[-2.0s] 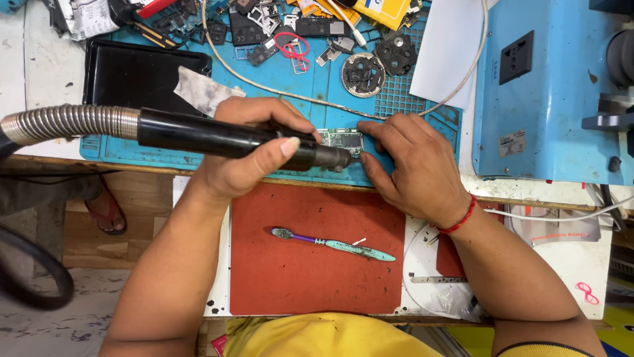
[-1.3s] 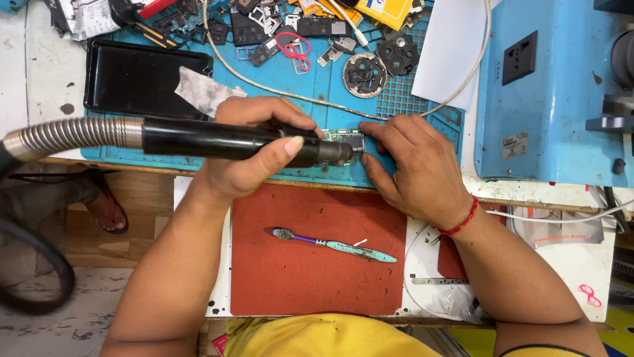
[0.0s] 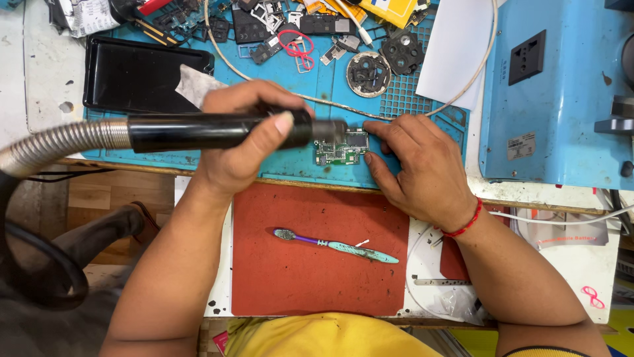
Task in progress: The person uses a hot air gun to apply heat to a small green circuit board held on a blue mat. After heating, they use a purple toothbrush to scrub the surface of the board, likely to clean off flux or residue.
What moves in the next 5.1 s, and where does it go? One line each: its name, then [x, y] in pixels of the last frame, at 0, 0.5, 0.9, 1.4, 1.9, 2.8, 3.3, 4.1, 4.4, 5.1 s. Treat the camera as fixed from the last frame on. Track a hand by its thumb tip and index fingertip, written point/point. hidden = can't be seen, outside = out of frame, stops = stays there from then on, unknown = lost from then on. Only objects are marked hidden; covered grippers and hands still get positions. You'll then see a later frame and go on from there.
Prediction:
black hot air gun: [215, 132] [220, 134] [212, 119] [214, 130] [224, 136] [211, 135] [207, 130] [212, 133] [222, 143] [215, 139]
left hand: [286, 127]/[300, 112] [291, 133]/[302, 121] [283, 112]/[294, 100] [290, 130]/[300, 123] [293, 137]/[308, 122] [285, 124]/[293, 106] [289, 132]/[299, 122] [293, 130]/[300, 119] [297, 155]/[305, 137] [288, 133]/[298, 119]

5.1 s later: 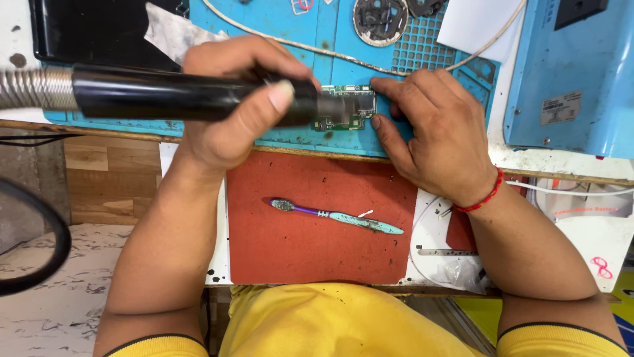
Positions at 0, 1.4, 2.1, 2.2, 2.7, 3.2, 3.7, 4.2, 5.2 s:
black hot air gun: [188, 98] [207, 93] [192, 82] [209, 89] [204, 89] [202, 82] [208, 88] [200, 87] [203, 96]
left hand: [279, 90]/[293, 73] [291, 93]/[305, 76] [277, 65]/[290, 48] [295, 99]/[311, 84] [292, 82]/[303, 66] [287, 70]/[299, 53] [292, 95]/[308, 77] [285, 86]/[303, 66] [287, 81]/[299, 61]
right hand: [377, 117]/[376, 84] [380, 116]/[378, 83] [379, 113]/[376, 79] [379, 112]/[377, 79] [378, 114]/[376, 81] [380, 113]/[378, 79] [382, 112]/[377, 78] [378, 114]/[385, 54] [382, 115]/[387, 71]

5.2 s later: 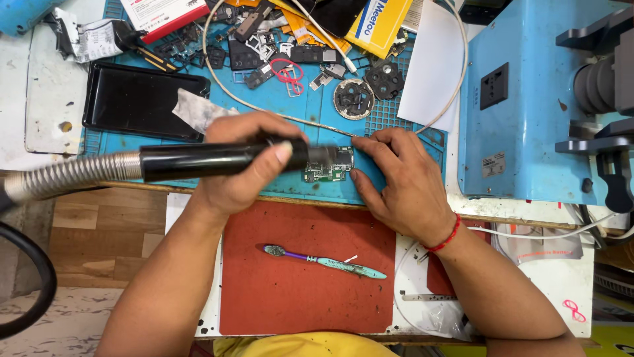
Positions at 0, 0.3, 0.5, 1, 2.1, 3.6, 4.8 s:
black hot air gun: [218, 160] [210, 150] [220, 158] [226, 161] [226, 163] [209, 149] [215, 152]
left hand: [282, 149]/[292, 134] [276, 144]/[289, 133] [282, 148]/[291, 136] [289, 154]/[296, 140] [290, 163]/[300, 149] [279, 142]/[292, 128] [284, 154]/[297, 138]

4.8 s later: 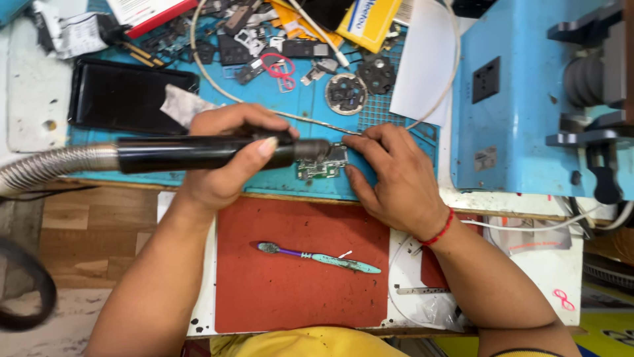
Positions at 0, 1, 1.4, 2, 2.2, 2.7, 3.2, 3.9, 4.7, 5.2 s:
black hot air gun: [200, 152] [199, 152] [200, 150] [203, 152] [202, 154] [196, 149] [180, 142] [196, 148] [203, 156] [197, 155]
left hand: [272, 152]/[286, 135] [266, 144]/[280, 132] [269, 149]/[285, 135] [272, 145]/[282, 129] [269, 146]/[282, 130] [270, 149]/[282, 132] [259, 136]/[273, 124] [270, 148]/[282, 135] [269, 146]/[280, 135] [268, 147]/[278, 130]

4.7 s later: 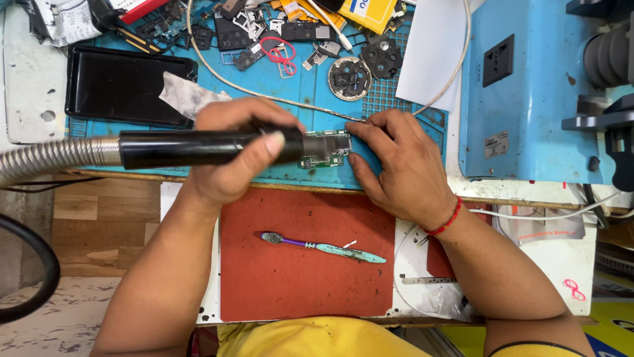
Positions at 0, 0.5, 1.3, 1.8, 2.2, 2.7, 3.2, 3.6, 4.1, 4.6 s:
black hot air gun: [206, 148] [200, 146] [201, 148] [207, 151] [206, 149] [196, 145] [196, 143] [194, 141] [207, 152] [196, 140]
left hand: [274, 137]/[285, 125] [272, 138]/[282, 120] [273, 142]/[283, 126] [277, 144]/[286, 126] [278, 150]/[287, 132] [271, 144]/[284, 129] [269, 143]/[284, 128] [269, 140]/[282, 126] [272, 145]/[283, 133] [267, 132]/[278, 119]

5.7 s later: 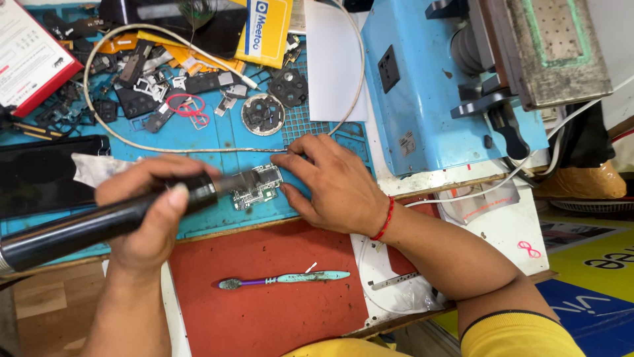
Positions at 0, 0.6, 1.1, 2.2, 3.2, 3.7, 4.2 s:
black hot air gun: [114, 219] [115, 222] [114, 224] [127, 228] [114, 231] [124, 230] [118, 233]
left hand: [180, 193]/[194, 177] [186, 204]/[200, 183] [185, 198]/[200, 182] [190, 205]/[204, 186] [189, 210]/[201, 189] [188, 203]/[202, 186] [185, 207]/[198, 187]

